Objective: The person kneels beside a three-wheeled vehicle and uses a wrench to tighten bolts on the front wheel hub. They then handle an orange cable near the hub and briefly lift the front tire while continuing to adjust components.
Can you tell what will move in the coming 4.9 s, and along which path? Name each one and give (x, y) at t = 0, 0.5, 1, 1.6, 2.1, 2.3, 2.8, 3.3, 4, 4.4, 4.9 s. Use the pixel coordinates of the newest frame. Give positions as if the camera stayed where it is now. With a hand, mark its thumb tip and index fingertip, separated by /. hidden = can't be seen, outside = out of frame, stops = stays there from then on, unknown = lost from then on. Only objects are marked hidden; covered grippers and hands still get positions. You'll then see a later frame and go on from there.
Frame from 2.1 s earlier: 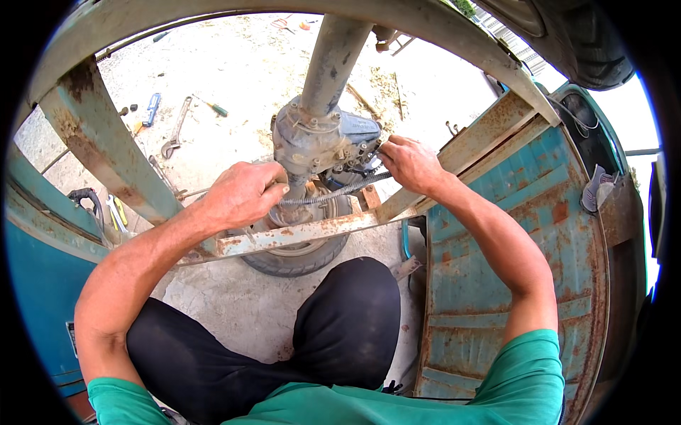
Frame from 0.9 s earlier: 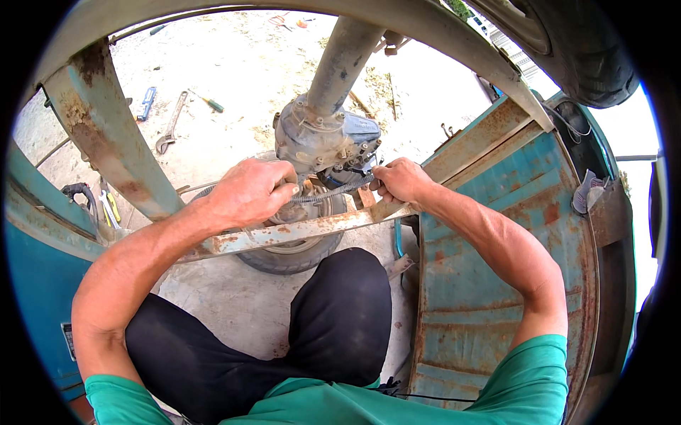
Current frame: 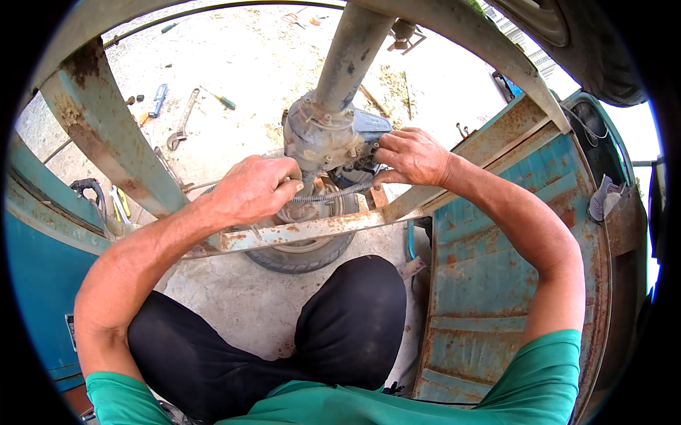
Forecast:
small metal wrench: (378, 161) (376, 158) (373, 158) (378, 161) (393, 158) (389, 156) (387, 155) (382, 162) (387, 172) stops
right hand: (380, 184)/(388, 159) (362, 167)/(383, 150) (381, 144)/(377, 159) (386, 149)/(380, 160) (400, 159)/(403, 157) (396, 155)/(400, 153) (392, 158)/(399, 157) (383, 154)/(400, 167) (390, 173)/(392, 187) (393, 181)/(399, 178) (394, 187)/(389, 160)

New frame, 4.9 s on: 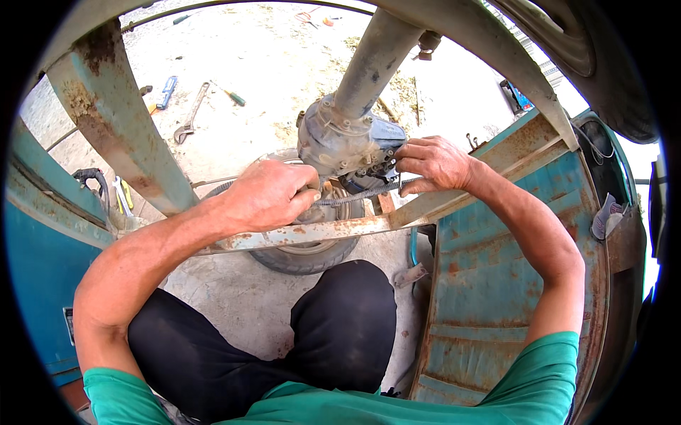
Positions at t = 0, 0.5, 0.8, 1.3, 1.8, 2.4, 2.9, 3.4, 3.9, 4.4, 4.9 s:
small metal wrench: (399, 175) (384, 163) (393, 159) (400, 157) (400, 162) (396, 165) (394, 163) (403, 172) (400, 182) (366, 167) (403, 171)
right hand: (404, 195)/(401, 168) (377, 171)/(401, 159) (389, 167)/(405, 159) (408, 136)/(404, 140) (409, 167)/(408, 160) (406, 168)/(404, 161) (402, 166)/(403, 161) (404, 177)/(418, 189) (400, 192)/(405, 199) (373, 155)/(362, 175) (408, 172)/(416, 180)

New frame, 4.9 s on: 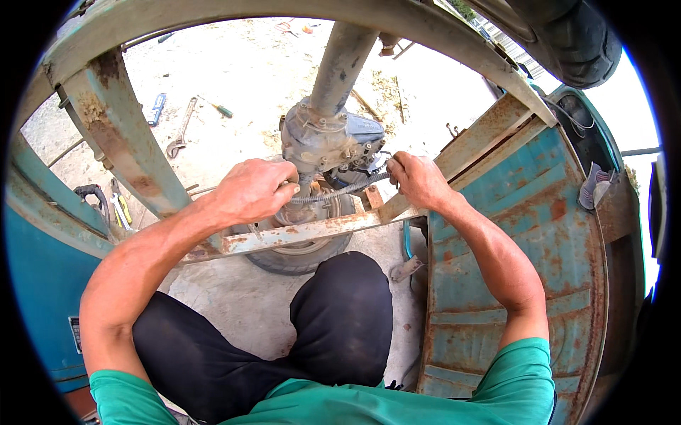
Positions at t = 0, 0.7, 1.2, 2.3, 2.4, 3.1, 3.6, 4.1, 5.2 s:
small metal wrench: (385, 164) (382, 160) (380, 159) (380, 168) (380, 167) (352, 170) (369, 153) (382, 156) (379, 161)
left hand: (293, 189)/(289, 181) (293, 190)/(285, 185) (294, 191)/(285, 185) (297, 198)/(295, 189) (295, 196)/(292, 188) (296, 200)/(293, 190) (276, 186)/(271, 178) (282, 193)/(276, 184) (285, 196)/(280, 185)
right hand: (390, 164)/(398, 171) (387, 163)/(397, 166) (383, 160)/(396, 162) (379, 164)/(387, 186) (378, 170)/(390, 190) (349, 163)/(347, 182) (365, 150)/(366, 168) (389, 162)/(394, 162) (380, 159)/(397, 167)

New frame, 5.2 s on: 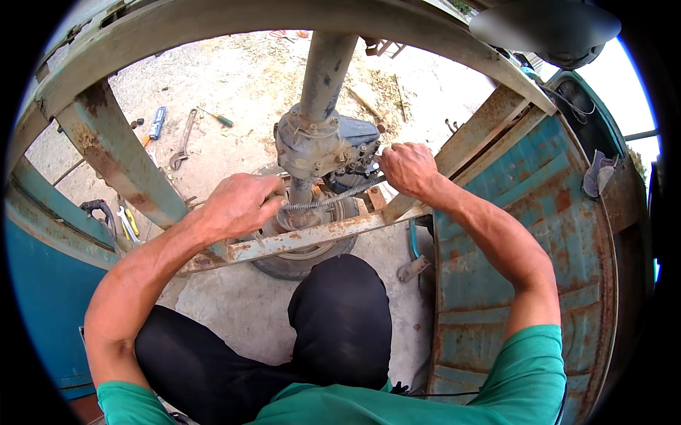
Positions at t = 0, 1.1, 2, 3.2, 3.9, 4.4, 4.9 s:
small metal wrench: (376, 161) (379, 163) (378, 161) (360, 162) (358, 157) (382, 156) (371, 151)
left hand: (281, 203)/(277, 193) (299, 260)/(292, 247) (369, 155)/(383, 161) (367, 173)/(351, 171) (357, 169)/(346, 169) (381, 207)/(371, 199) (343, 240)/(339, 230)
right hand: (376, 160)/(394, 166) (380, 163)/(401, 178) (379, 146)/(381, 153) (368, 163)/(369, 151) (375, 153)/(378, 153) (382, 158)/(385, 163) (374, 158)/(378, 157)

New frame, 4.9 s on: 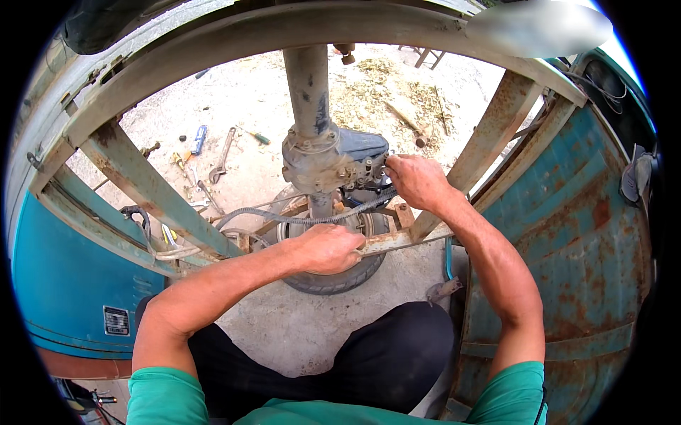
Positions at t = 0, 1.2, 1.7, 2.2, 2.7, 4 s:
small metal wrench: (386, 166) (391, 178) (401, 178) (400, 182) (402, 182) (394, 167)
left hand: (354, 257)/(353, 247) (309, 128)/(305, 128) (325, 124)/(309, 111) (330, 124)/(315, 116) (328, 124)/(313, 116) (326, 123)/(310, 117)
right hand: (389, 173)/(395, 172) (387, 173)/(404, 180) (402, 178)/(421, 187) (399, 180)/(422, 195) (400, 184)/(428, 195) (396, 172)/(408, 172)

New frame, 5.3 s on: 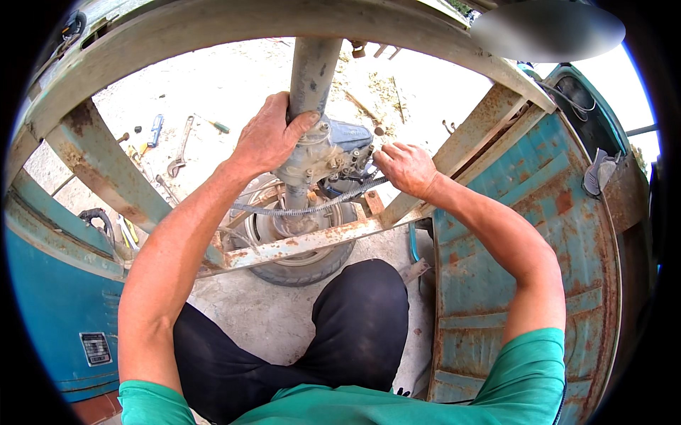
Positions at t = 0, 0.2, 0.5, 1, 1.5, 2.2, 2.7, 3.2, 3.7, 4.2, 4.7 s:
small metal wrench: (372, 159) (371, 158) (373, 158) (372, 157) (370, 158) (370, 162) (363, 161) (368, 166) (367, 167) (358, 161) (369, 162)
right hand: (382, 167)/(380, 159) (380, 168)/(380, 161) (380, 166)/(381, 158) (378, 167)/(381, 161) (382, 167)/(380, 159) (372, 171)/(378, 167) (364, 158)/(366, 174) (370, 158)/(369, 167) (367, 159)/(364, 170) (366, 159)/(367, 173) (371, 160)/(378, 172)

